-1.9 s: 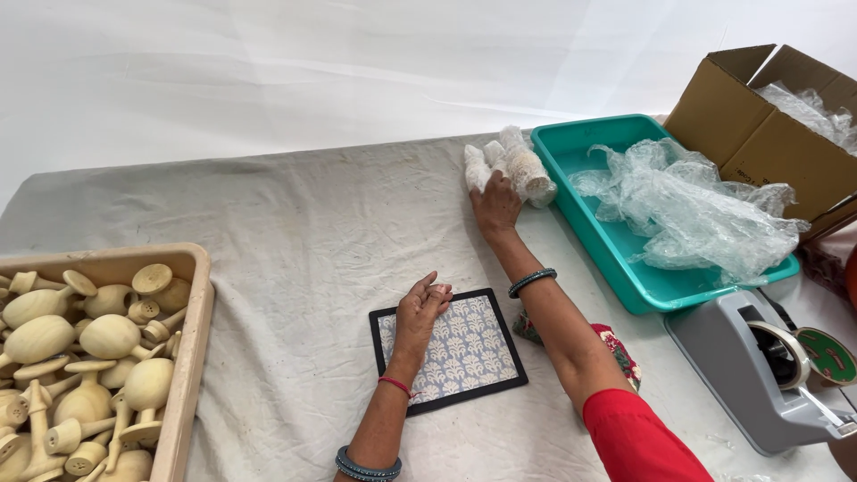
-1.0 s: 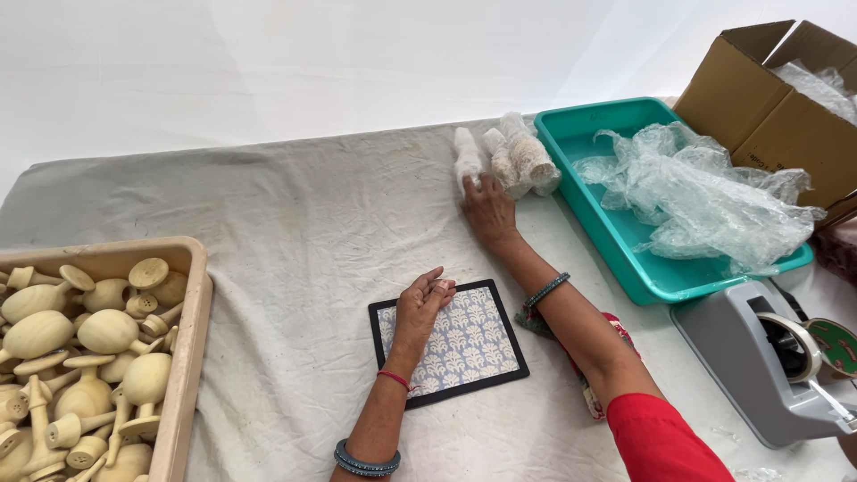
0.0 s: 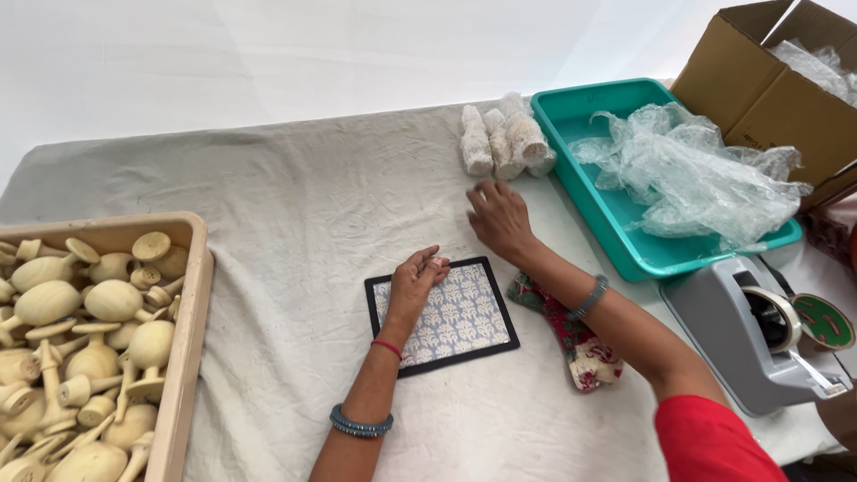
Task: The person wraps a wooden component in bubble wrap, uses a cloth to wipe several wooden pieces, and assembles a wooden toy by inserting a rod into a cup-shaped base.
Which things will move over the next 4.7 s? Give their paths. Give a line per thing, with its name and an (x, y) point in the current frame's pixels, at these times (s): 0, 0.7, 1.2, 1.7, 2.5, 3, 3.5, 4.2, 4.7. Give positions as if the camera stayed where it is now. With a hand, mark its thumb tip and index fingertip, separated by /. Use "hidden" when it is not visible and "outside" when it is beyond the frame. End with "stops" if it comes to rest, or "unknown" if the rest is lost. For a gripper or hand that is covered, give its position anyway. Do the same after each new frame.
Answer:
red floral cloth: (570, 335) (554, 324) (506, 322) (505, 326) (530, 329) (475, 283) (509, 340) (525, 332) (527, 338)
wooden cup-shaped base: hidden hidden hidden hidden (368, 271) (441, 290) (471, 286) (458, 292) (477, 309)
left hand: (438, 257)/(438, 247) (432, 320)/(422, 298) (122, 417)/(96, 378) outside/(81, 441) (337, 254)/(346, 258) (427, 269)/(442, 276) (493, 288)/(472, 277) (484, 307)/(469, 282) (495, 328)/(489, 310)
right hand: (476, 210)/(475, 189) (552, 323)/(530, 280) (504, 300)/(488, 281) (500, 304)/(488, 283) (499, 301)/(499, 288) (470, 321)/(466, 287) (483, 315)/(481, 298) (500, 297)/(503, 276) (498, 285)/(483, 282)

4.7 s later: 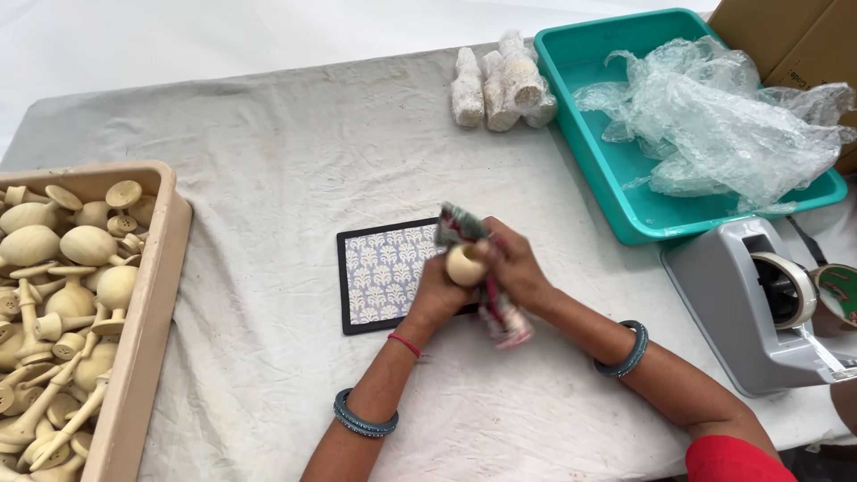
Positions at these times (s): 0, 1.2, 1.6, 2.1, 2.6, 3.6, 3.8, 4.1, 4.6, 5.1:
red floral cloth: (493, 292) (478, 301) (484, 310) (462, 293) (490, 301) (484, 302) (488, 303) (505, 299) (501, 311) (485, 308)
wooden cup-shaped base: (465, 265) (435, 255) (440, 254) (454, 266) (475, 254) (461, 238) (473, 241) (447, 240) (471, 266) (462, 243)
left hand: (482, 285)/(478, 267) (446, 247)/(438, 241) (431, 246)/(429, 227) (469, 269)/(470, 260) (476, 271)/(472, 261) (423, 240)/(457, 223) (432, 239)/(464, 227) (418, 234)/(455, 242) (448, 240)/(478, 254) (467, 247)/(469, 238)
right hand: (476, 240)/(465, 237) (467, 264)/(467, 235) (459, 273)/(467, 255) (452, 273)/(462, 224) (462, 271)/(471, 239) (452, 300)/(457, 275) (458, 301)/(467, 280) (481, 259)/(490, 254) (467, 279)/(471, 237) (470, 252)/(473, 225)

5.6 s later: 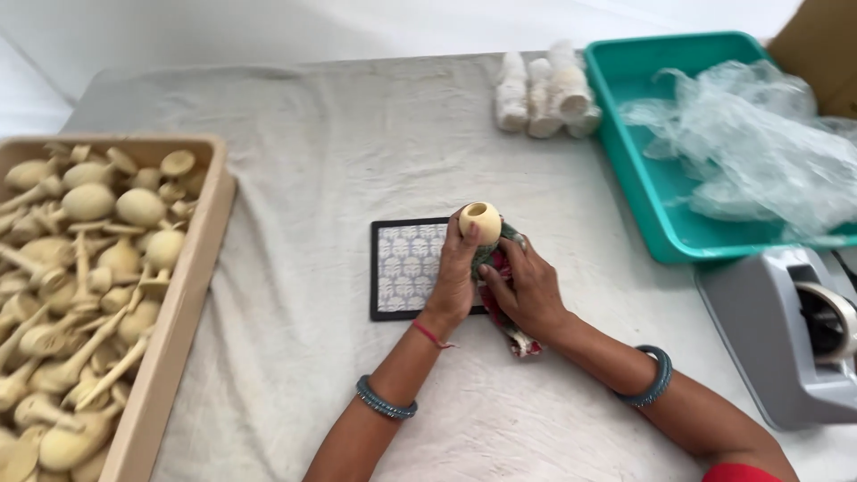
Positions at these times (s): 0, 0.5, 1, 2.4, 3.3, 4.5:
red floral cloth: (502, 295) (526, 305) (538, 284) (528, 307) (513, 304) (507, 313)
wooden cup-shaped base: (479, 226) (484, 240) (489, 241) (489, 243) (489, 265) (491, 235)
left hand: (469, 223)/(480, 207) (518, 249)/(488, 226) (507, 262)/(495, 220) (483, 261)/(491, 221) (468, 237)/(500, 240) (498, 242)/(488, 215)
right hand: (485, 268)/(496, 240) (506, 254)/(509, 236) (536, 230)/(534, 229) (492, 271)/(499, 250) (508, 252)/(501, 227) (488, 281)/(507, 263)

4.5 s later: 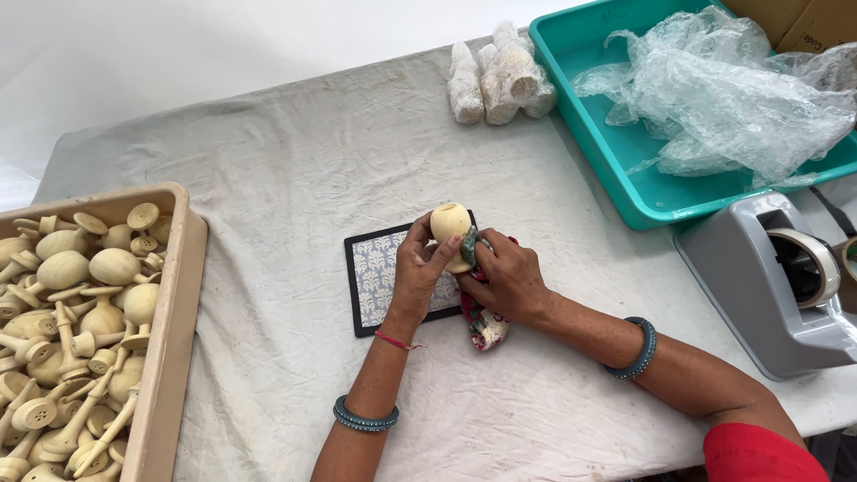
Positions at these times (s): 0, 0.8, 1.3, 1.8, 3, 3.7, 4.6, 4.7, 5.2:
red floral cloth: (482, 305) (480, 298) (492, 281) (481, 304) (482, 304) (485, 306) (477, 293) stops
wooden cup-shaped base: (451, 230) (443, 250) (447, 242) (457, 257) (444, 239) (454, 233) (463, 234) (463, 235) (462, 247)
left hand: (456, 238)/(446, 211) (419, 231)/(456, 227) (475, 257)/(453, 213) (464, 264)/(423, 201) (452, 242)/(446, 207) (463, 246)/(451, 206) (470, 254)/(437, 193) (473, 254)/(434, 194) (457, 254)/(460, 213)
right hand: (459, 276)/(474, 255) (460, 260)/(445, 236) (483, 225)/(484, 212) (451, 274)/(453, 228) (452, 280)/(465, 253) (456, 281)/(455, 255) (458, 259)/(462, 207) (460, 258)/(466, 209) (457, 273)/(470, 221)

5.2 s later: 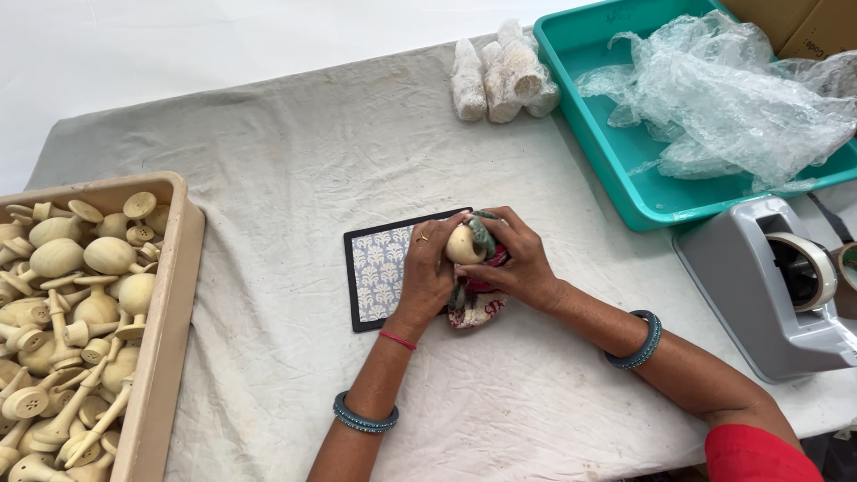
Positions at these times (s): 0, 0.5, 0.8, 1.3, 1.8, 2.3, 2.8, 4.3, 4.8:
red floral cloth: (478, 292) (469, 294) (474, 294) (590, 288) (567, 275) (567, 275) (567, 275) (567, 275) (538, 263)
wooden cup-shaped base: (463, 245) (456, 254) (456, 248) (412, 227) (425, 231) (417, 228) (408, 228) stops
wooden rod with round head: hidden hidden hidden hidden hidden hidden hidden (357, 242) (440, 274)
left hand: (457, 252)/(462, 211) (447, 261)/(434, 198) (446, 254)/(434, 197) (442, 239)/(427, 216) (445, 244)/(426, 225) (431, 243)/(412, 236) (326, 237)/(308, 203) (369, 245)/(359, 227) (446, 283)/(447, 271)
right hand: (458, 271)/(472, 219) (467, 285)/(448, 236) (459, 277)/(470, 252) (527, 243)/(531, 201) (447, 263)/(439, 213) (453, 266)/(448, 228) (456, 269)/(448, 235) (510, 264)/(491, 213) (539, 233)/(535, 217)

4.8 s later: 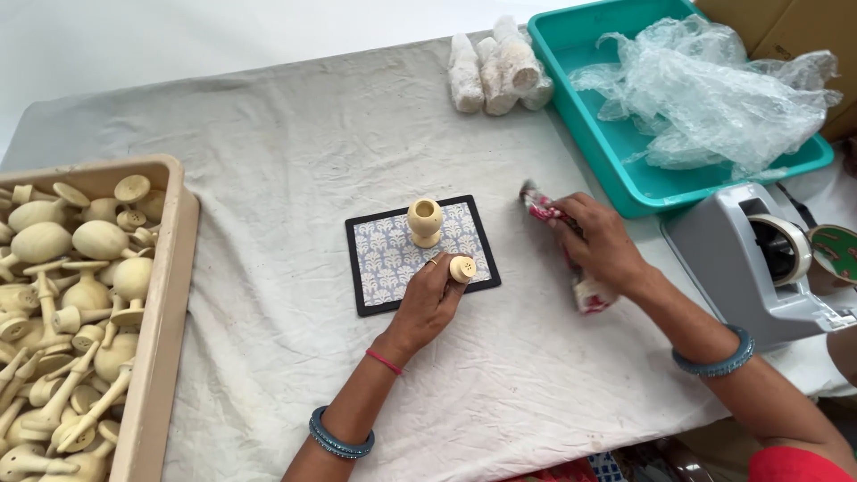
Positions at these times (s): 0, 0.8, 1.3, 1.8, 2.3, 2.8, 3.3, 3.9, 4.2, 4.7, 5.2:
red floral cloth: (573, 254) (481, 301) (479, 303) (490, 303) (480, 319) (489, 312) (489, 321) (495, 283) (500, 298) (540, 245) (545, 218)
wooden rod with round head: (461, 269) (458, 260) (436, 270) (463, 248) (442, 243) (457, 253) (460, 252) (459, 255) (467, 267) (453, 254) (469, 246)
left hand: (467, 277)/(468, 266) (461, 272)/(467, 270) (445, 272)/(456, 281) (469, 280)/(462, 245) (457, 277)/(437, 236) (468, 280)/(456, 255) (450, 273)/(456, 256) (436, 268)/(456, 252) (464, 283)/(467, 259) (436, 264)/(453, 251) (433, 259)/(418, 226)
right hand: (553, 230)/(548, 215) (472, 266)/(469, 246) (464, 287)/(445, 258) (471, 261)/(470, 257) (470, 287)/(456, 271) (470, 278)/(463, 249) (458, 292)/(464, 276) (486, 246)/(487, 240) (482, 247)/(477, 247) (511, 222)/(522, 184) (470, 250)/(462, 243)

